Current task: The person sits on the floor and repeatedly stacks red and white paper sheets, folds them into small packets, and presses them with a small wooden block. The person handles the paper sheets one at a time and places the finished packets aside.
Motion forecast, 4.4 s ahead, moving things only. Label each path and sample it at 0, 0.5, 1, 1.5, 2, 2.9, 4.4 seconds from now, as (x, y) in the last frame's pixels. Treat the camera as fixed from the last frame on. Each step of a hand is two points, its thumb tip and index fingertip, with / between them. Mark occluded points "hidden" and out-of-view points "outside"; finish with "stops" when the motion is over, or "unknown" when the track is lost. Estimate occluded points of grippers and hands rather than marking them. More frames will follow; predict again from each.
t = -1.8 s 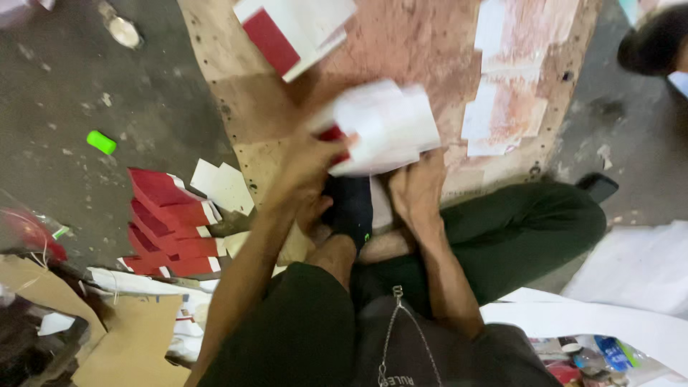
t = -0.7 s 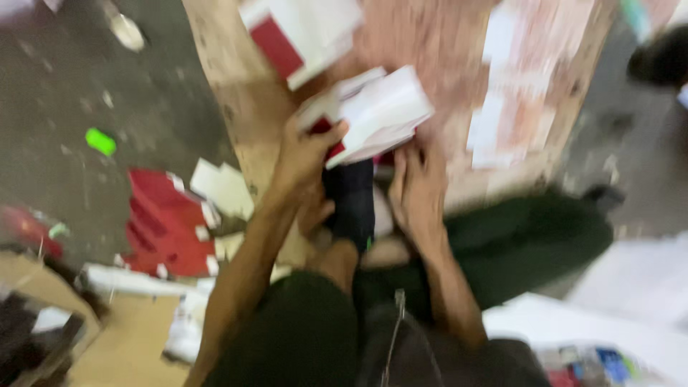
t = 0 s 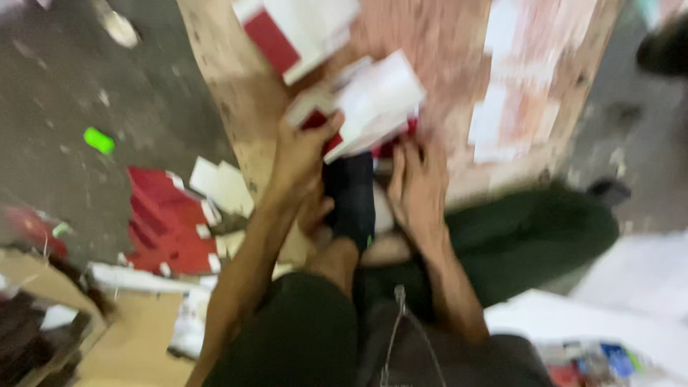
bunch of flat red and white paper sheets: (363, 105) (368, 111) (376, 127) (375, 117) (371, 133) (345, 76) (371, 113)
left hand: (356, 136)/(345, 118) (358, 138)/(347, 114) (359, 137)/(350, 113) (356, 127)/(348, 103) (355, 131)/(344, 108) (350, 100)/(337, 82) (348, 117)/(336, 109)
right hand: (406, 165)/(408, 151) (403, 161)/(406, 145) (403, 161)/(408, 148) (404, 154)/(407, 134) (406, 151)/(405, 131) (394, 139)/(396, 122) (397, 147)/(398, 129)

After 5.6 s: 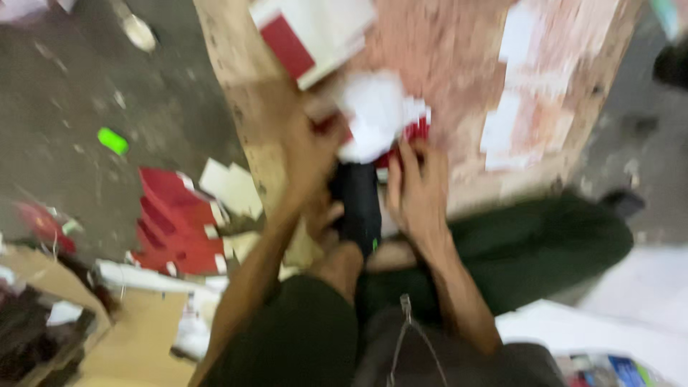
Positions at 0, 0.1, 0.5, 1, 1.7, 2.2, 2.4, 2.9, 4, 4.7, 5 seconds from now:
bunch of flat red and white paper sheets: (360, 116) (378, 142) (360, 114) (369, 122) (344, 103) (353, 111) (379, 143) (363, 143) hidden hidden hidden
bunch of flat red and white paper sheets: (313, 32) (313, 32) (313, 32) (313, 32) (313, 32) (313, 32) (313, 32) (313, 32) (313, 32) (278, 85) (351, 165)
left hand: (363, 149)/(343, 120) (359, 153)/(343, 126) (360, 124)/(346, 105) (356, 118)/(347, 101) (351, 122)/(343, 111) (344, 122)/(334, 124) (353, 128)/(346, 123) (359, 135)/(343, 122) (395, 162)/(392, 122) (317, 95)/(302, 70) (355, 145)/(356, 125)
right hand: (401, 167)/(408, 148) (401, 170)/(408, 152) (398, 163)/(405, 139) (400, 157)/(410, 135) (398, 163)/(407, 144) (390, 168)/(404, 151) (400, 163)/(407, 142) (396, 164)/(404, 144) (407, 75)/(417, 53) (368, 95)/(377, 70) (403, 134)/(406, 118)

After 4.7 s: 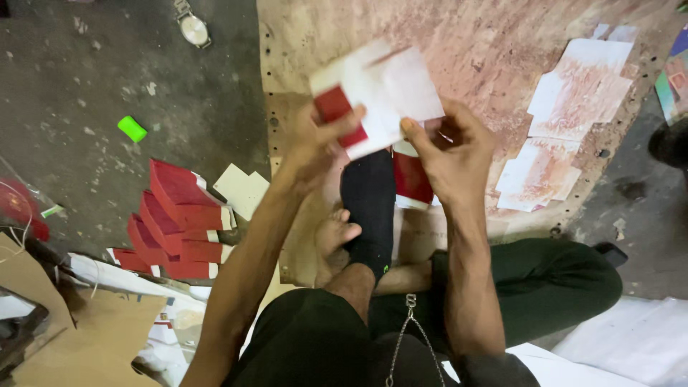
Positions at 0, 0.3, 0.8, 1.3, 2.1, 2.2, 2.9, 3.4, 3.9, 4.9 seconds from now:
bunch of flat red and white paper sheets: (376, 99) (413, 164) (422, 168) (399, 129) (405, 155) (382, 124) (319, 111) (385, 124) (394, 144) (399, 170)
left hand: (360, 114)/(347, 90) (385, 164)/(388, 147) (385, 185)/(393, 151) (351, 160)/(360, 126) (373, 149)/(368, 129) (365, 148)/(363, 131) (299, 137)/(309, 129) (356, 162)/(358, 145) (373, 167)/(371, 145) (366, 179)/(368, 160)
right hand: (407, 122)/(419, 103) (430, 161)/(435, 148) (424, 171)/(440, 164) (420, 233)/(434, 215) (427, 156)/(434, 139) (422, 167)/(426, 153) (365, 156)/(394, 123) (425, 190)/(439, 177) (423, 192)/(426, 180) (423, 202)/(429, 184)

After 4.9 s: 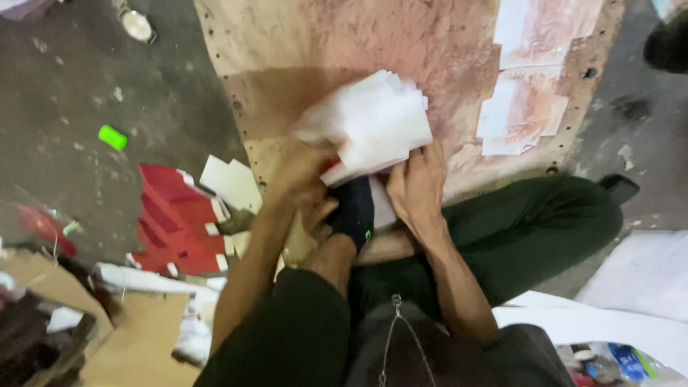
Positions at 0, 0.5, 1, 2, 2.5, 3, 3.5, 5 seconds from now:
bunch of flat red and white paper sheets: (368, 129) (366, 137) (362, 146) (328, 117) (334, 100) (335, 99) (329, 88) (336, 61)
single red and white paper sheet: hidden hidden hidden hidden (270, 40) (290, 21) hidden hidden
left hand: (341, 145)/(343, 124) (342, 143)/(339, 119) (342, 139)/(338, 108) (298, 118)/(298, 100) (304, 125)/(299, 80) (321, 114)/(309, 80) (315, 122)/(314, 96) (338, 99)/(333, 73)
right hand: (400, 160)/(405, 139) (392, 160)/(401, 143) (393, 153)/(402, 129) (375, 145)/(384, 132) (376, 128)/(391, 94) (322, 35)/(310, 9) (392, 140)/(399, 119) (385, 127)/(396, 101)

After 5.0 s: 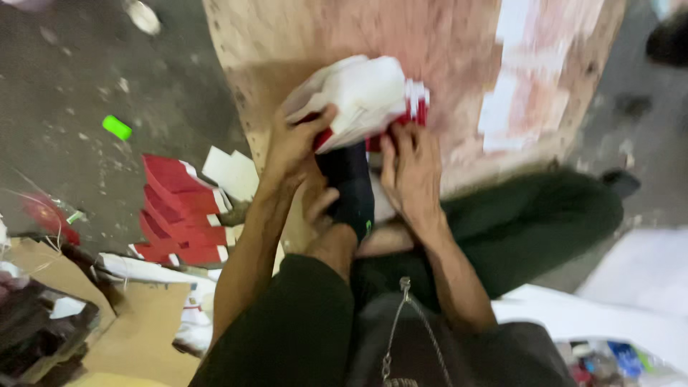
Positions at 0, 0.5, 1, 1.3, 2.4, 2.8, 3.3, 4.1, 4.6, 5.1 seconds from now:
bunch of flat red and white paper sheets: (346, 101) (358, 107) (364, 119) (363, 149) (352, 114) (336, 138) (373, 163) (365, 154) (371, 159) (366, 153)
left hand: (346, 133)/(343, 111) (347, 127)/(342, 112) (348, 128)/(340, 108) (358, 145)/(342, 116) (351, 139)/(340, 124) (329, 140)/(322, 128) (358, 142)/(349, 128) (358, 137)/(350, 126) (359, 132)/(350, 123) (359, 147)/(350, 140)
right hand: (388, 159)/(398, 137) (388, 158)/(395, 139) (388, 165)/(395, 148) (386, 157)/(397, 132) (390, 171)/(397, 150) (386, 183)/(389, 162) (391, 169)/(393, 153) (388, 167)/(394, 149) (389, 164)/(394, 148) (396, 173)/(402, 159)

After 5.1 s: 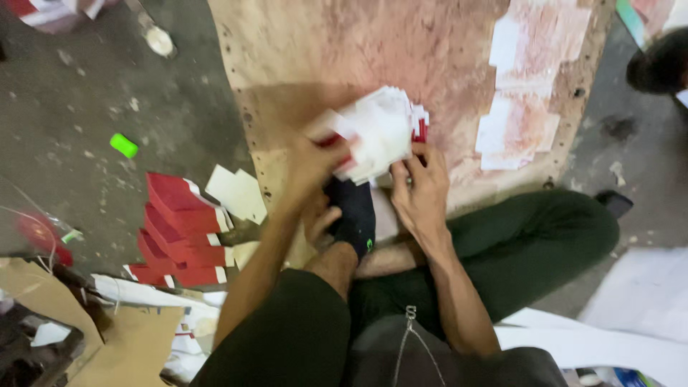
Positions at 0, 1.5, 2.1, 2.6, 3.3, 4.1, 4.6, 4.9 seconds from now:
bunch of flat red and white paper sheets: (365, 138) (376, 126) hidden hidden hidden hidden hidden hidden
stack of folded red and white paper packets: (409, 123) (409, 123) (409, 123) (381, 123) (397, 119) (390, 139) (387, 129) (394, 134)
left hand: (358, 130)/(348, 124) (373, 135)/(360, 109) (376, 153)/(383, 112) (383, 155)/(379, 85) (343, 99)/(333, 80) (393, 139)/(394, 119) (403, 156)/(395, 85) (410, 162)/(397, 76)
right hand: (397, 157)/(403, 142) (399, 155)/(400, 139) (394, 54)/(395, 45) (408, 132)/(439, 107) (407, 148)/(436, 95) (439, 113)/(441, 96) (465, 160)/(453, 71) (418, 167)/(439, 83)

